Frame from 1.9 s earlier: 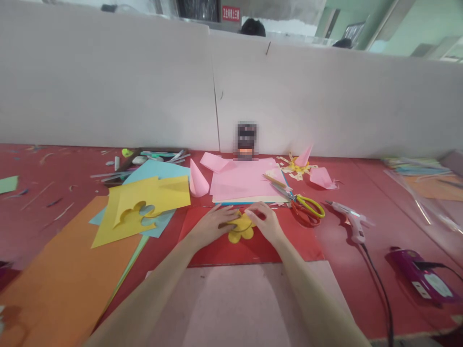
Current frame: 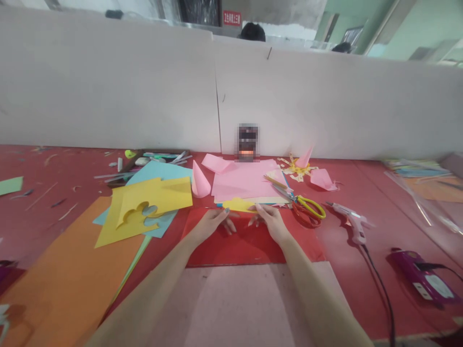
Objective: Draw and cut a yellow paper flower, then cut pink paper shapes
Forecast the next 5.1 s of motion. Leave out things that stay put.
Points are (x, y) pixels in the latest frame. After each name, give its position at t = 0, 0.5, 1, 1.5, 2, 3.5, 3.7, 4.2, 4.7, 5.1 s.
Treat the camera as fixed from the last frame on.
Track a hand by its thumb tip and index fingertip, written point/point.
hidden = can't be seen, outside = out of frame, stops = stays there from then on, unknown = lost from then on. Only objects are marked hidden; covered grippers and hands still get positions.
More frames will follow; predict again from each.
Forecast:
yellow paper flower: (238, 205) (236, 209) (237, 212) (245, 201) (256, 198) (244, 196) (243, 197) (242, 195) (241, 196) (236, 178)
scissors with yellow and red handles: (297, 200) (297, 200) (297, 200) (297, 200) (297, 200) (295, 199) (295, 199) (293, 196) (300, 181) (282, 200)
left hand: (230, 209)/(238, 221) (234, 217)/(235, 222) (237, 221)/(238, 223) (245, 206)/(246, 211) (255, 213)/(258, 211) (248, 202)/(246, 204) (247, 201)/(245, 203) (246, 200)/(245, 204) (246, 201)/(248, 205) (242, 184)/(243, 187)
right hand: (258, 205)/(249, 210) (247, 217)/(243, 212) (244, 218)/(246, 218) (257, 205)/(254, 206) (269, 198)/(267, 201) (304, 208)/(301, 199) (303, 211)/(303, 201) (297, 205)/(300, 200) (297, 197)/(294, 190) (273, 203)/(268, 198)

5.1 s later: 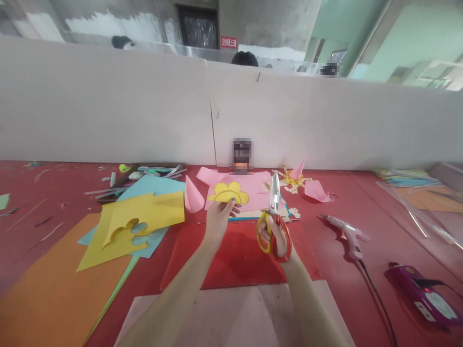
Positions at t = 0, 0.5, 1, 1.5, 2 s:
yellow paper flower: (229, 194) (228, 185) (233, 188) stops
scissors with yellow and red handles: (274, 216) (259, 228) stops
left hand: (235, 200)/(236, 203) (237, 191)/(241, 194) (243, 194)/(246, 191) (246, 197)/(249, 195) (246, 197)/(249, 195)
right hand: (266, 219)/(262, 214) (252, 229)/(251, 223) stops

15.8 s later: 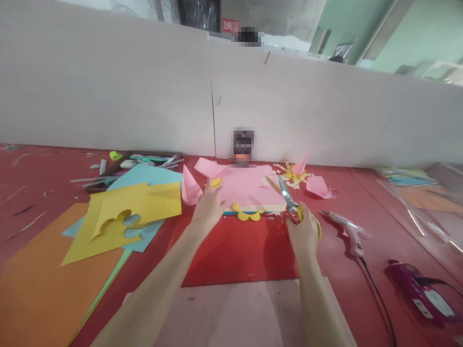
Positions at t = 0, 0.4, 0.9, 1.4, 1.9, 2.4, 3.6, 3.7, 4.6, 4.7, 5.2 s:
yellow paper flower: (247, 213) (247, 213) (250, 215) (249, 204) (253, 215) (251, 223) (254, 238) (254, 238) (253, 216) stops
scissors with yellow and red handles: (293, 207) (286, 209) (285, 211) (283, 211) (286, 214) stops
left hand: (226, 200)/(229, 189) (246, 219)/(249, 211) (244, 219)/(245, 215) (246, 212)/(245, 212) (253, 219)/(252, 218) (259, 212)/(259, 207) (250, 218)/(248, 221) (250, 218)/(249, 221) (248, 202)/(246, 205) (248, 206)/(246, 208) (245, 210)/(243, 214)
right hand: (290, 214)/(298, 203) (285, 215)/(289, 205) (284, 217)/(285, 211) (291, 214)/(288, 212) (264, 213)/(262, 211) (259, 217)/(259, 218) (258, 220)/(254, 213) (259, 220)/(255, 212) (272, 209)/(259, 214) (271, 210)/(260, 214) (267, 211)/(259, 210)

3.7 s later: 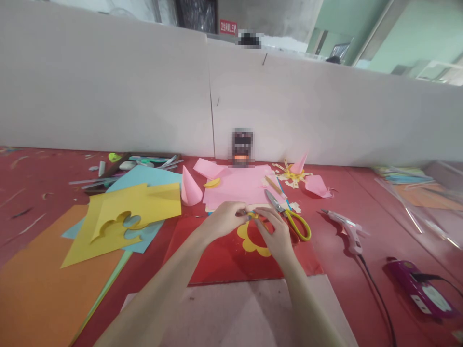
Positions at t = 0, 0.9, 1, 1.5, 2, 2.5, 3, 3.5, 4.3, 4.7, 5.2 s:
yellow paper flower: (253, 237) (252, 216) (254, 213) (255, 216) (255, 216) (253, 218) (246, 214) (245, 225) (241, 227) (228, 208) (234, 213)
left hand: (249, 217)/(249, 220) (247, 201)/(245, 204) (248, 206)/(245, 207) (244, 210)/(242, 214) (244, 210)/(233, 217) (246, 207)/(243, 209) (245, 204)/(245, 209) (239, 213)/(235, 219) (233, 214)/(229, 220) (227, 195)/(226, 200) (233, 196)/(230, 202)
right hand: (258, 219)/(254, 211) (271, 208)/(259, 214) (270, 210)/(259, 213) (267, 210)/(258, 209) (265, 210)/(258, 212) (264, 212)/(257, 213) (275, 216)/(274, 207) (282, 225)/(271, 210) (272, 220)/(265, 212) (236, 233)/(237, 217) (255, 216)/(247, 211)

